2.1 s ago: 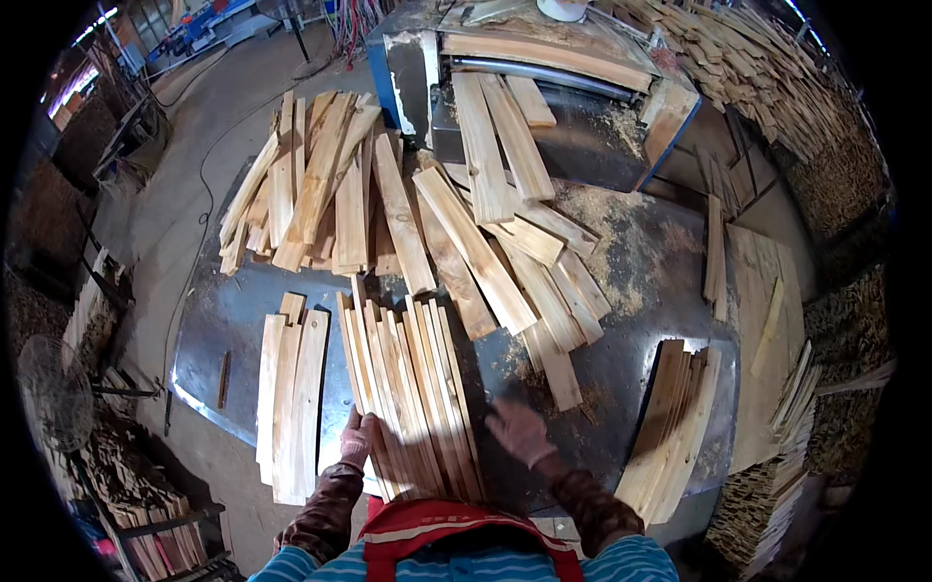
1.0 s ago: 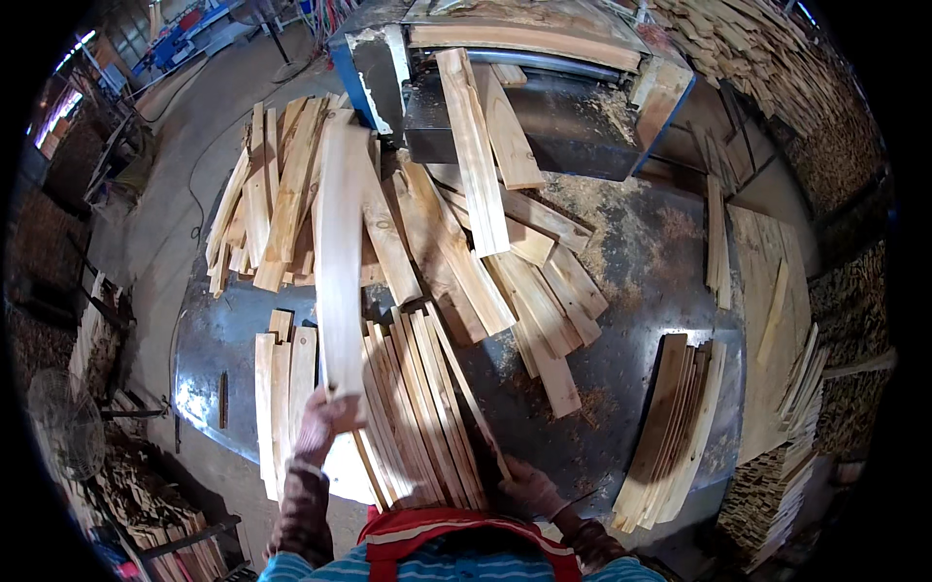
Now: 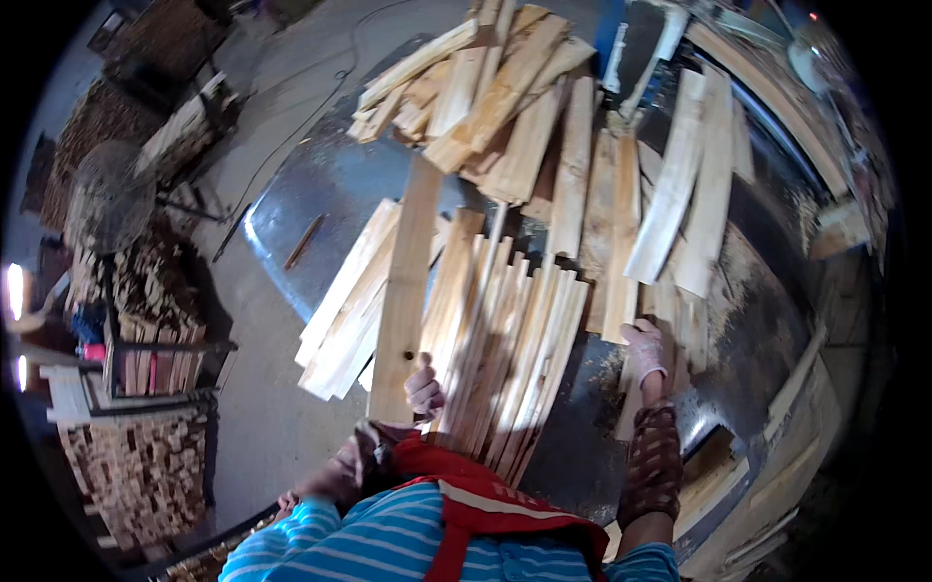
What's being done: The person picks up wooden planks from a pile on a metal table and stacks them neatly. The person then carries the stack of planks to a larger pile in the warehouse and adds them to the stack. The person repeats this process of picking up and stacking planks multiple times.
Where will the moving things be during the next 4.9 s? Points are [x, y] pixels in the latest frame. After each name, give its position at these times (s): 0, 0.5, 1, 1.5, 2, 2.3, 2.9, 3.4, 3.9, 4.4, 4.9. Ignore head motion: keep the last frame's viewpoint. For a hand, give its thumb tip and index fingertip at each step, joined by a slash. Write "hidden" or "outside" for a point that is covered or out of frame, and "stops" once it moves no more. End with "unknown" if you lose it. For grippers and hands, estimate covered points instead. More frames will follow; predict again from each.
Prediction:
pale wooden plank: [405, 291] [432, 305] [444, 305] [445, 306] [445, 306] [445, 306] hidden hidden hidden hidden hidden
yellowish wooden plank: [623, 240] [577, 384] [589, 391] [525, 320] [500, 78] [485, 81] stops
pale yellow wooden plank: [667, 175] [667, 175] [667, 175] [667, 175] [635, 239] [613, 274] [471, 311] [469, 342] [504, 306] [439, 307] [435, 244]
tan wooden plank: [709, 182] [709, 182] [709, 182] [709, 182] [709, 182] [709, 182] [619, 274] [595, 347] [517, 304] [482, 275] [519, 249]
left hand: [406, 361]/[418, 357] [410, 385]/[397, 378] [425, 361]/[426, 358] [525, 405]/[524, 351] [554, 128]/[536, 90] [604, 314]/[593, 302] [453, 329]/[473, 332] [433, 349]/[476, 348] [491, 372]/[506, 354] [425, 370]/[459, 355] [418, 348]/[423, 337]
right hand: [622, 330]/[626, 328] [557, 460]/[581, 447] [566, 446]/[575, 422] [497, 434]/[514, 400] [627, 328]/[649, 310] [598, 357]/[597, 348] [612, 347]/[614, 346] [586, 414]/[584, 407] [495, 420]/[503, 395] [548, 359]/[559, 342] [492, 370]/[537, 330]

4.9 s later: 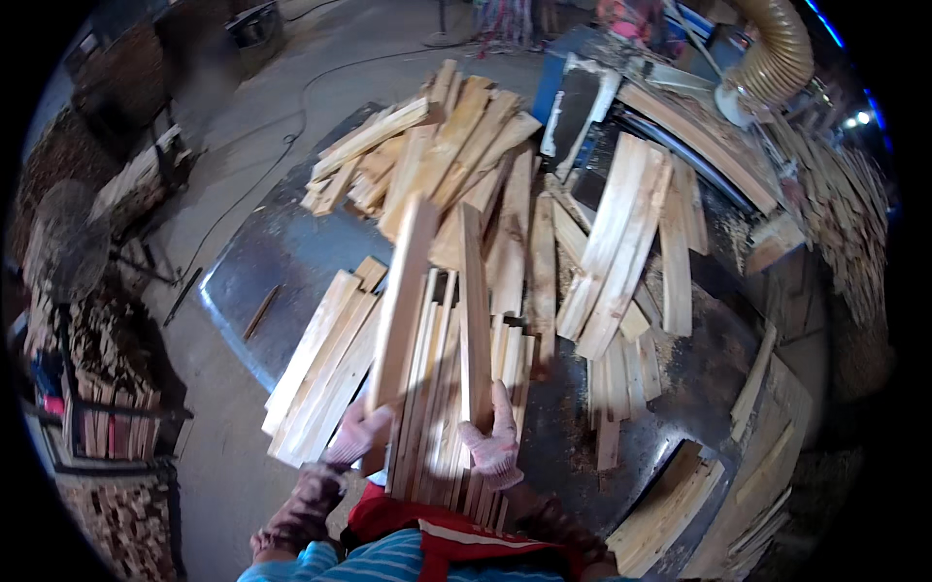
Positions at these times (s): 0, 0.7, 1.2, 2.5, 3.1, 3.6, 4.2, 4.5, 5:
pale yellow wooden plank: [398, 313] [346, 366] [305, 342] [312, 347] stops
tan wooden plank: [475, 313] [474, 139] stops
wide pale wooden plank: [601, 233] [601, 233] [601, 233] [601, 233] [601, 233] [562, 235] [495, 267] [358, 326] [386, 378]
streaked wooden plank: [629, 255] [621, 244] [579, 291] [511, 310] [412, 100] [437, 132] stops
knotty wooden plank: [674, 255] [674, 255] [674, 255] [674, 255] [619, 246] [604, 315] [518, 435] [510, 425] [510, 425]
left hand: [387, 411]/[390, 400] [326, 414]/[317, 421] [316, 351]/[301, 334] [517, 359]/[518, 347] [441, 124]/[451, 128] [563, 283]/[565, 280] [484, 298]/[485, 297] [343, 383]/[351, 377] [385, 394]/[371, 377]
right hand: [461, 424]/[498, 383] [571, 314]/[617, 308] [562, 361]/[561, 355] [540, 419]/[556, 391] [611, 345]/[641, 326] [572, 433]/[602, 408] [506, 527]/[518, 504] [520, 460]/[523, 449] [544, 369]/[550, 367]

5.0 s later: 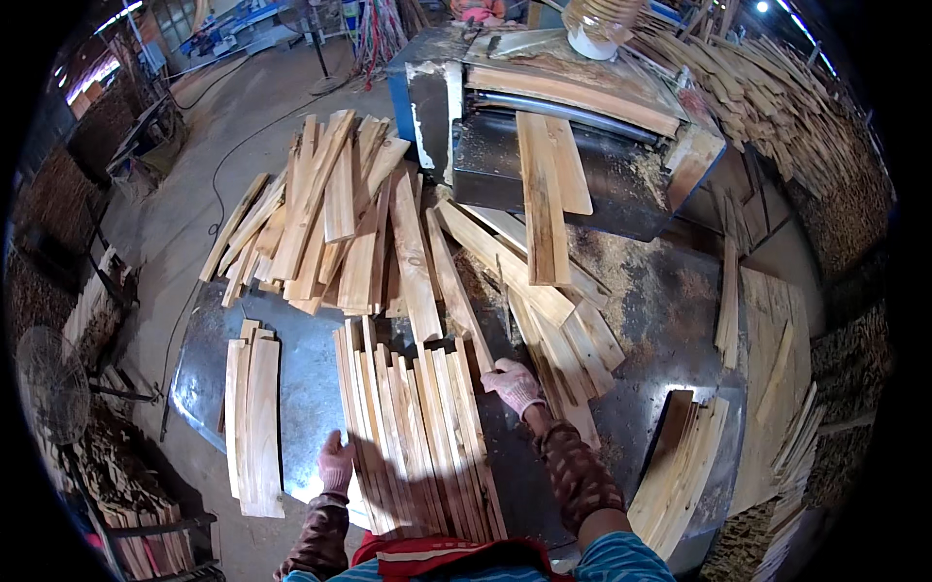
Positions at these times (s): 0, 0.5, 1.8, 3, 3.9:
dark-streaked wooden plank: [542, 196] [542, 196] [523, 395] [270, 173] [271, 192]
knotty wooden plank: [459, 291] [466, 325] [283, 424] hidden [265, 430]
tan wooden plank: [569, 164] [569, 164] [569, 164] [535, 193] [373, 360]
long wooden plank: hidden hidden [611, 199] [611, 199] [571, 304]
left hand: [351, 446]/[335, 434] [466, 381]/[487, 378] [288, 493]/[285, 493] [276, 192]/[291, 187] [373, 445]/[371, 422]
right hand: [488, 377]/[496, 372] [530, 334]/[529, 325] [545, 469]/[538, 460] [623, 268]/[577, 257] [577, 388]/[567, 379]

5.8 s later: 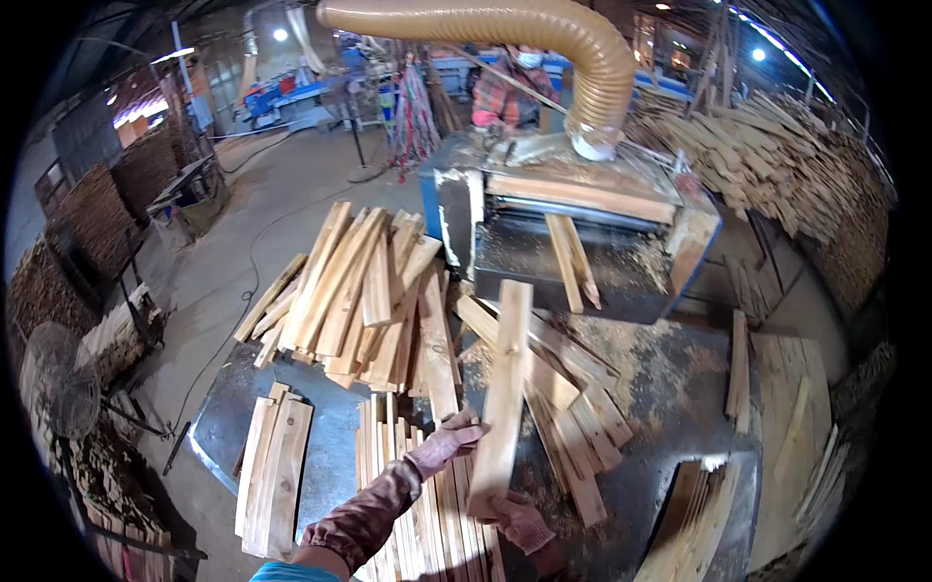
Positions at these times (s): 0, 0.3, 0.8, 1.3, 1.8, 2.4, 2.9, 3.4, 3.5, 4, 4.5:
pale knotty wooden plank: [502, 396] [464, 430] [443, 413] [339, 502] [365, 504] [364, 492] hidden hidden hidden hidden hidden
rough split wooden plank: [572, 262] [572, 262] [563, 295] [526, 459] [450, 459] [322, 277] [341, 281] [341, 281] [341, 281] hidden hidden
pale wooden plank: [524, 356] [524, 356] [524, 356] [524, 356] [524, 356] [518, 356] [511, 399] [491, 423] [476, 424] [316, 491] [291, 480]
brown-spotted wooden plank: hidden hidden [586, 256] [586, 256] [586, 256] [586, 256] [586, 256] [574, 306] [563, 322] [548, 458] [535, 455]
left hand: [484, 427]/[487, 418] [455, 454]/[461, 446] [430, 466]/[437, 450] [338, 541]/[341, 524] [371, 504]/[362, 486] [298, 290]/[312, 284] [487, 450]/[504, 448] [484, 473]/[486, 471] [465, 485]/[468, 480] [304, 554]/[308, 542] [277, 531]/[280, 529]
right hand: [495, 494]/[488, 489] [549, 403]/[542, 425] [583, 350]/[566, 354] [558, 520]/[553, 524] [511, 530]/[502, 527] [542, 397]/[568, 368] [534, 459]/[514, 467] [595, 359]/[584, 357] [578, 386]/[568, 383] [575, 526]/[587, 518] [539, 533]/[571, 514]

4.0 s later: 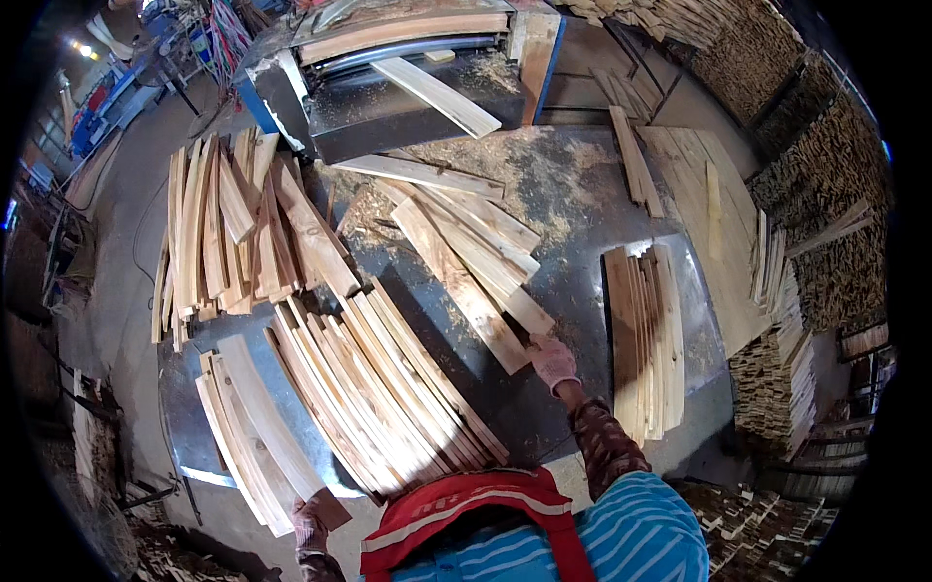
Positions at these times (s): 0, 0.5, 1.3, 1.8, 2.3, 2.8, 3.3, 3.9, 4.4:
brown-spotted wooden plank: [460, 285] [448, 288] [438, 357] [438, 357] hidden hidden hidden hidden hidden
whitish wooden plank: [435, 96] [435, 96] [435, 96] [410, 161] [380, 283] [355, 272] [308, 368] [268, 438] [263, 443]
wooden plank with dark knots: [438, 55] [438, 55] [438, 55] [438, 55] [419, 88] [404, 219] [418, 307] [352, 292] [298, 319]
left hand: [314, 500]/[310, 486] [288, 495]/[289, 490] [336, 429]/[326, 426] [343, 391]/[323, 378] [396, 339]/[405, 325] [385, 308]/[402, 294] [331, 430]/[322, 414] [277, 478]/[259, 475] [342, 394]/[330, 369]
right hand: [528, 350]/[537, 338] [498, 369]/[519, 339] [499, 273]/[521, 239] [431, 271]/[456, 236] [460, 175]/[476, 152] [453, 318]/[467, 302] [485, 358]/[469, 352] [444, 354]/[428, 336] [424, 321]/[427, 284]

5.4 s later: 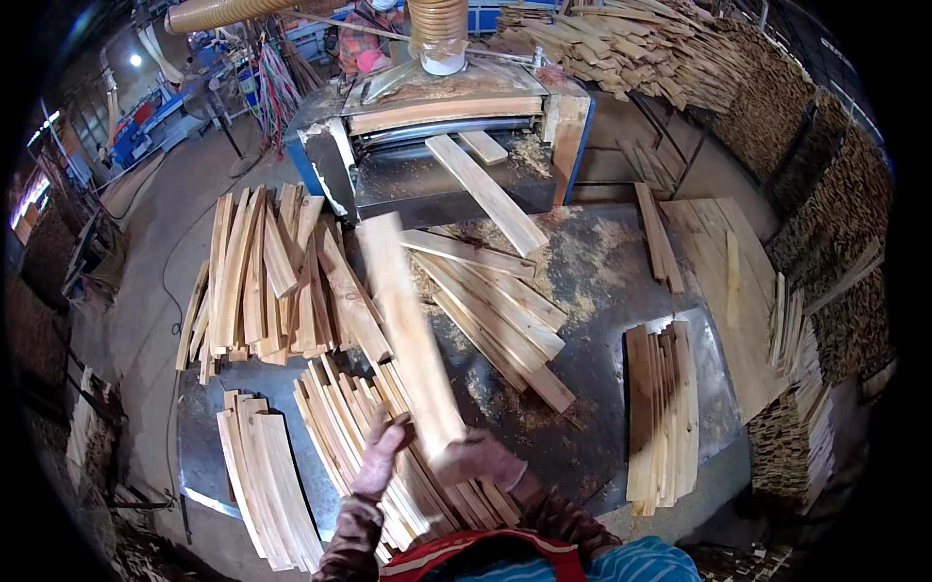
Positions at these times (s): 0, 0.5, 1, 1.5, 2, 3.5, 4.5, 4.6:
tan wooden plank: [412, 335] [304, 439] [316, 469] [319, 455] hidden hidden hidden hidden
pale orange-streaked plank: [486, 192] [477, 181] [458, 291] [405, 326] [402, 354] hidden hidden hidden
pale wooden plank: [484, 147] [484, 147] [484, 147] [484, 147] [461, 190] [302, 475] [287, 490] [287, 490]
wooden plank with broken end: hidden hidden hidden [455, 152] [455, 152] [455, 152] [465, 250] [463, 253]
left hand: [398, 429]/[388, 411] [337, 501]/[333, 497] [335, 488]/[324, 484] [439, 405]/[426, 393] [419, 428]/[439, 416] [309, 530]/[284, 526] [326, 489]/[328, 488] [320, 487]/[319, 489]
right hand: [452, 459]/[445, 448] [517, 249]/[534, 212] [496, 387]/[477, 386] [432, 446]/[436, 422] [496, 265]/[513, 229] [517, 312]/[535, 287] [526, 337]/[517, 329] [523, 340]/[512, 331]

